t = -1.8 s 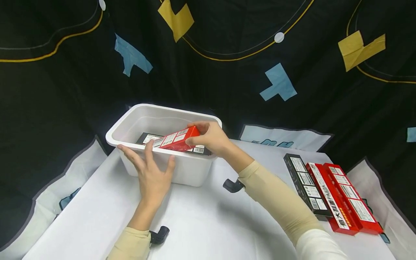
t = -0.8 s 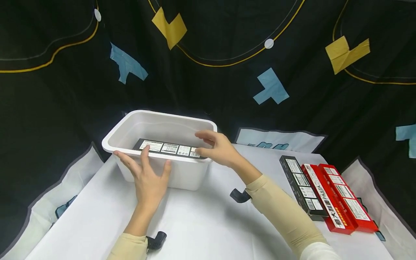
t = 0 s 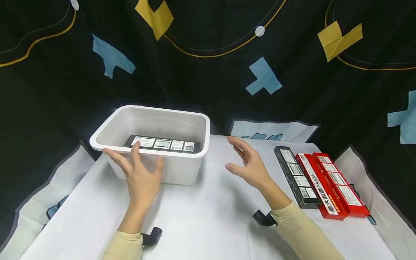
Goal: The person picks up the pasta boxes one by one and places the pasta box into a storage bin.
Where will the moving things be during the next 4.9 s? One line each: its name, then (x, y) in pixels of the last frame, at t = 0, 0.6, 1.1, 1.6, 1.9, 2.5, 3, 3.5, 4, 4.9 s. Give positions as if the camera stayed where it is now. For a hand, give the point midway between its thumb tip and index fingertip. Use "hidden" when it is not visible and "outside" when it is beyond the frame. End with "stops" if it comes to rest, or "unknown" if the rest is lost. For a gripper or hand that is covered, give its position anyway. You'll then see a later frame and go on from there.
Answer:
black pasta box: (297, 176) (297, 176) (295, 173) (295, 174) (295, 173) (295, 174) (296, 174) (296, 174) (296, 174) (291, 169)
right hand: (223, 152) (266, 163) (293, 181) (296, 188) (294, 189) (303, 191) (299, 195) (295, 200) (302, 194) (308, 177)

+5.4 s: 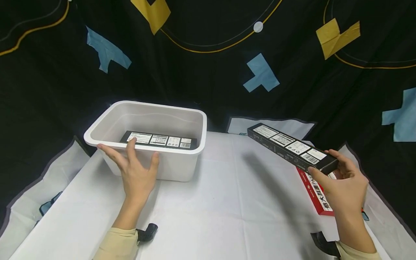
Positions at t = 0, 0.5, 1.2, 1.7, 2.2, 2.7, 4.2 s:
black pasta box: (291, 148) (282, 131) (242, 112) (212, 107) (184, 113) (167, 120) (159, 135)
right hand: (313, 158) (310, 139) (275, 112) (243, 103) (211, 104) (188, 110) (183, 120)

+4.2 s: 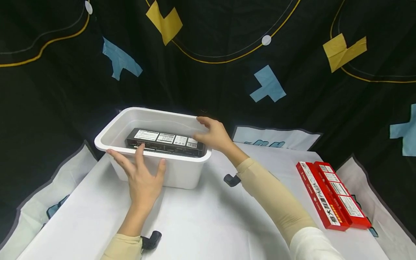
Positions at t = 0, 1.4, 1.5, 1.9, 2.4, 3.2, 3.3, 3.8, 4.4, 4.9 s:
red pasta box with large lettering: (322, 195) (322, 195) (322, 195) (322, 195) (322, 195) (338, 198) (337, 199) (340, 200) (358, 205) (376, 202)
right hand: (191, 127) (261, 152) (268, 154) (298, 162) (324, 184) (325, 206) (327, 208) (328, 215) (342, 204) (341, 191)

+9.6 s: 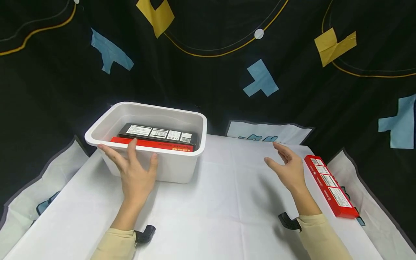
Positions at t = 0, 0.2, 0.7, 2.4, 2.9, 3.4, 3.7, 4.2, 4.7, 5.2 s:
red pasta box: (331, 186) (331, 186) (331, 186) hidden (329, 173) (309, 158) (300, 142) (270, 123) (237, 108) (218, 103)
right hand: (264, 150) (276, 152) (312, 161) unknown

